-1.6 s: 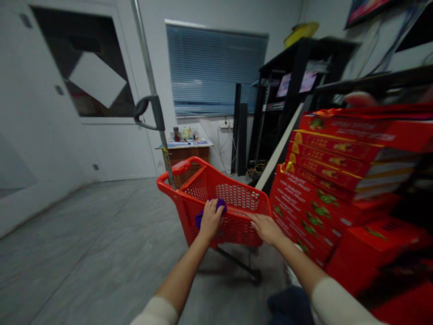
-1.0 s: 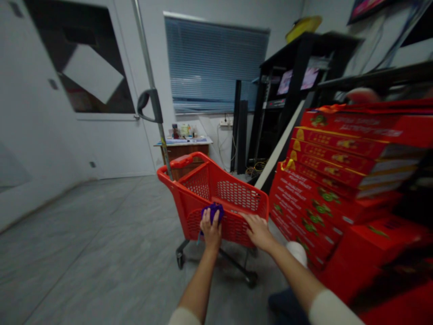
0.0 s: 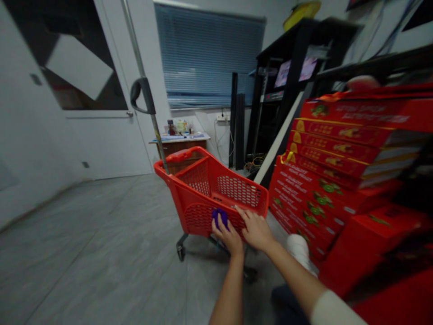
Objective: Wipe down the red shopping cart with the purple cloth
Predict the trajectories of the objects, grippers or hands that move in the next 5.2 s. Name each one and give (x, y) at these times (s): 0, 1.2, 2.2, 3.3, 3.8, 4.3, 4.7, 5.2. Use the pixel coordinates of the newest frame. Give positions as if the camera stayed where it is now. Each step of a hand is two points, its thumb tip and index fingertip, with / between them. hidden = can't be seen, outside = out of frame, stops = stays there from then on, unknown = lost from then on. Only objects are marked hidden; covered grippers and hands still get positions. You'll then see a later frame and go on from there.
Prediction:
red shopping cart: (213, 197) (210, 196) (210, 197) (209, 194) (214, 194) (217, 192) (219, 194) (222, 195)
purple cloth: (220, 219) (236, 233) (207, 221) (203, 238) (193, 243) (202, 229) (195, 226) (194, 230)
left hand: (228, 223)/(220, 215) (239, 236)/(234, 229) (220, 215)/(220, 207) (217, 231)/(219, 222) (206, 233)/(207, 222) (209, 226)/(206, 217) (197, 225)/(192, 217) (191, 228)/(185, 225)
right hand: (246, 228)/(237, 206) (241, 220)/(234, 217) (246, 217)/(243, 218) (238, 217)/(240, 217) (226, 223)/(226, 220) (223, 220)/(220, 220) (228, 218)/(225, 220) (222, 220)/(221, 225)

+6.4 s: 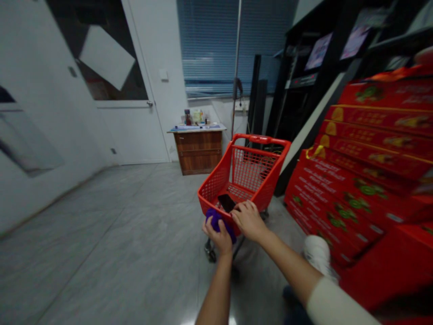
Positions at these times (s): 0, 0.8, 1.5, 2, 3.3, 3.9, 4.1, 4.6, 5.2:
red shopping cart: (242, 185) (242, 184) (245, 186) (248, 186) (261, 194) (261, 195) (261, 195) (262, 197) (255, 197)
purple cloth: (219, 223) (227, 232) (217, 230) (220, 226) (224, 207) (226, 212) (220, 212) (229, 207) (222, 202)
left hand: (218, 220)/(212, 216) (226, 230)/(220, 224) (220, 233)/(216, 228) (229, 232)/(227, 226) (231, 189)/(227, 187) (234, 200)/(230, 197) (229, 197)/(223, 194) (237, 203)/(237, 195) (231, 194)/(231, 190)
right hand: (232, 213)/(231, 215) (231, 210)/(229, 211) (238, 204)/(235, 201) (232, 204)/(230, 202) (254, 195)/(254, 199) (267, 192)/(265, 190) (270, 192)/(270, 193) (268, 194)/(266, 195) (268, 195)/(264, 188)

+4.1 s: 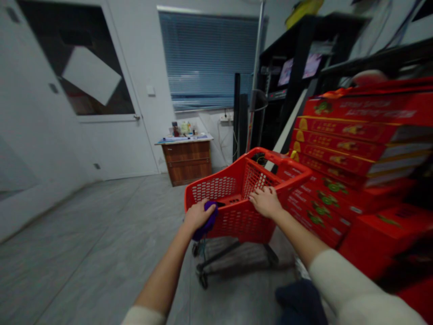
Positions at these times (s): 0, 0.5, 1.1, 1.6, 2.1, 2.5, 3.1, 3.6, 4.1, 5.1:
purple cloth: (206, 220) (214, 215) (208, 211) (221, 205) (219, 216) (206, 220) (239, 227) (248, 236) (234, 220) (241, 200)
left hand: (214, 205)/(209, 203) (222, 211)/(222, 203) (216, 202)/(217, 198) (222, 207)/(221, 200) (221, 220)/(218, 214) (208, 217)/(202, 214) (243, 228)/(241, 223) (250, 237)/(247, 230) (235, 220)/(232, 215) (244, 199)/(243, 194)
right hand: (251, 197)/(252, 198) (249, 199)/(248, 200) (248, 200)/(246, 194) (252, 203)/(252, 202) (246, 203)/(247, 199) (238, 205)/(236, 199) (240, 205)/(235, 200) (239, 206)/(234, 200) (241, 208)/(236, 201) (270, 200)/(267, 195)

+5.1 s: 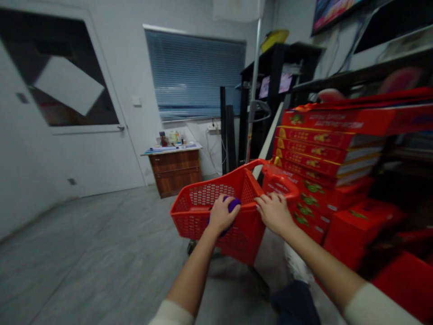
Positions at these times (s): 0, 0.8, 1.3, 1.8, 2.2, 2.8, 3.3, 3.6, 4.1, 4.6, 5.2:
red shopping cart: (230, 210) (230, 210) (229, 211) (229, 207) (231, 205) (236, 203) (235, 204) (232, 204) (231, 203) (231, 205) (227, 205)
purple cloth: (231, 208) (223, 207) (229, 209) (233, 203) (209, 210) (203, 222) (198, 222) (202, 207) (224, 191) (221, 193) (214, 201)
left hand: (234, 206)/(233, 201) (230, 201)/(230, 203) (235, 201)/(236, 201) (234, 201)/(236, 202) (231, 201)/(232, 201) (239, 202)/(235, 201) (227, 200)/(222, 200) (223, 196)/(220, 195) (232, 194)/(232, 191) (231, 193)/(228, 190) (233, 200)/(234, 197)
right hand: (258, 205)/(255, 200) (281, 192)/(272, 187) (275, 192)/(269, 183) (262, 192)/(259, 183) (257, 193)/(256, 182) (251, 197)/(249, 186) (250, 196)/(247, 185) (259, 194)/(252, 185) (255, 197)/(249, 191) (258, 199)/(250, 190) (255, 202)/(256, 188)

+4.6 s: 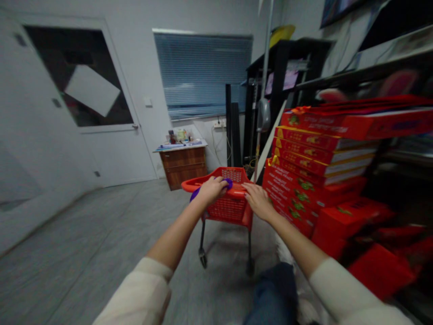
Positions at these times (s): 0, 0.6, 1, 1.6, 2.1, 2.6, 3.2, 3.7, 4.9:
red shopping cart: (225, 197) (221, 197) (217, 197) (212, 197) (216, 197) (218, 201) (218, 199) (215, 199) (211, 197)
purple cloth: (216, 187) (211, 193) (204, 202) (199, 200) (185, 205) (197, 209) (190, 207) (186, 209) (208, 213)
left hand: (225, 187)/(223, 185) (226, 193)/(227, 191) (227, 197)/(230, 193) (219, 197)/(221, 194) (203, 200)/(204, 194) (205, 210)/(206, 204) (199, 207)/(197, 199) (202, 199)/(204, 194) (226, 203)/(226, 201)
right hand: (246, 193)/(242, 185) (245, 195)/(248, 184) (236, 194)/(232, 186) (225, 195)/(225, 188) (215, 194)/(213, 191) (217, 197)/(214, 196) (217, 205)/(213, 196) (230, 203)/(229, 201) (238, 207)/(236, 203)

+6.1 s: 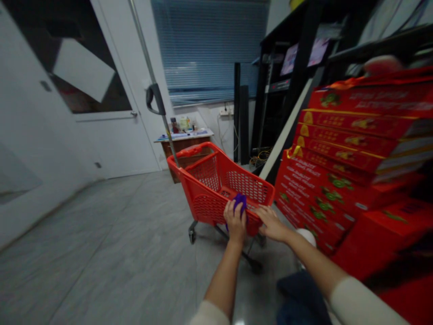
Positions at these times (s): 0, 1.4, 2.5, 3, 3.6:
purple cloth: (239, 204) (222, 203) (235, 215) (237, 229) (231, 230)
left hand: (243, 211)/(242, 203) (226, 208)/(223, 201) (237, 217)/(233, 211) (240, 232)/(236, 224) (232, 231)/(228, 225)
right hand: (261, 229)/(250, 212) (253, 218)/(249, 206) (251, 219)/(246, 205) (245, 219)/(237, 210) (248, 223)/(246, 218)

